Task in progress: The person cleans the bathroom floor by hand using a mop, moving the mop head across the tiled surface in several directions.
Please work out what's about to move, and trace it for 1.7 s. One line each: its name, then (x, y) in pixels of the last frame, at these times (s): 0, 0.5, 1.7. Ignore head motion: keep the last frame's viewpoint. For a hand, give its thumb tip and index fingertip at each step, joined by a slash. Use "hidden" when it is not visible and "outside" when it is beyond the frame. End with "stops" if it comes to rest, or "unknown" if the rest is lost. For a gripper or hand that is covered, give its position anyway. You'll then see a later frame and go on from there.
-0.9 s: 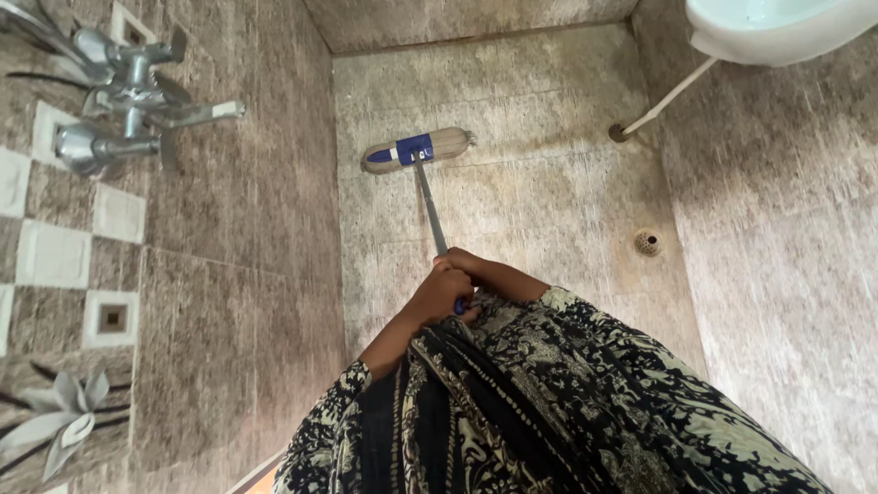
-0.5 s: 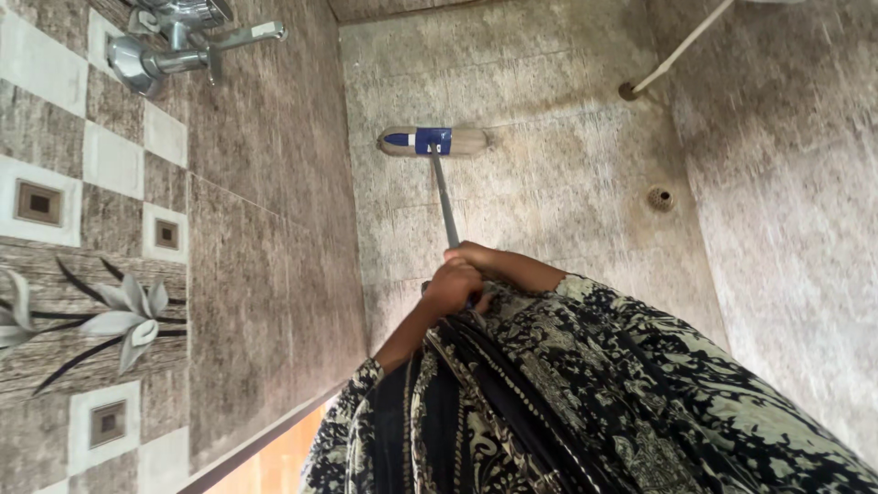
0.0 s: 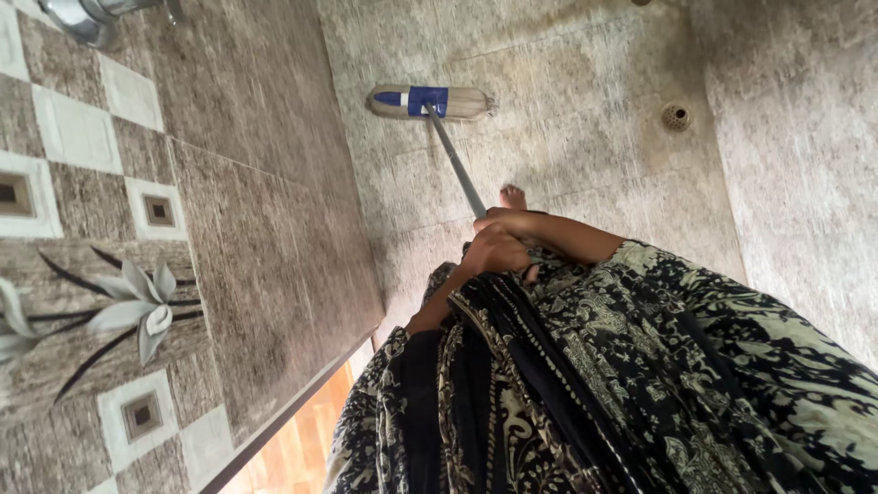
flat mop with blue head and grey handle: (442, 132) (432, 24) (463, 58)
left hand: (521, 262)/(520, 263) (517, 165)/(517, 170) (557, 203)/(542, 206)
right hand: (474, 227)/(481, 238) (490, 119)/(491, 140) (544, 168)/(511, 164)

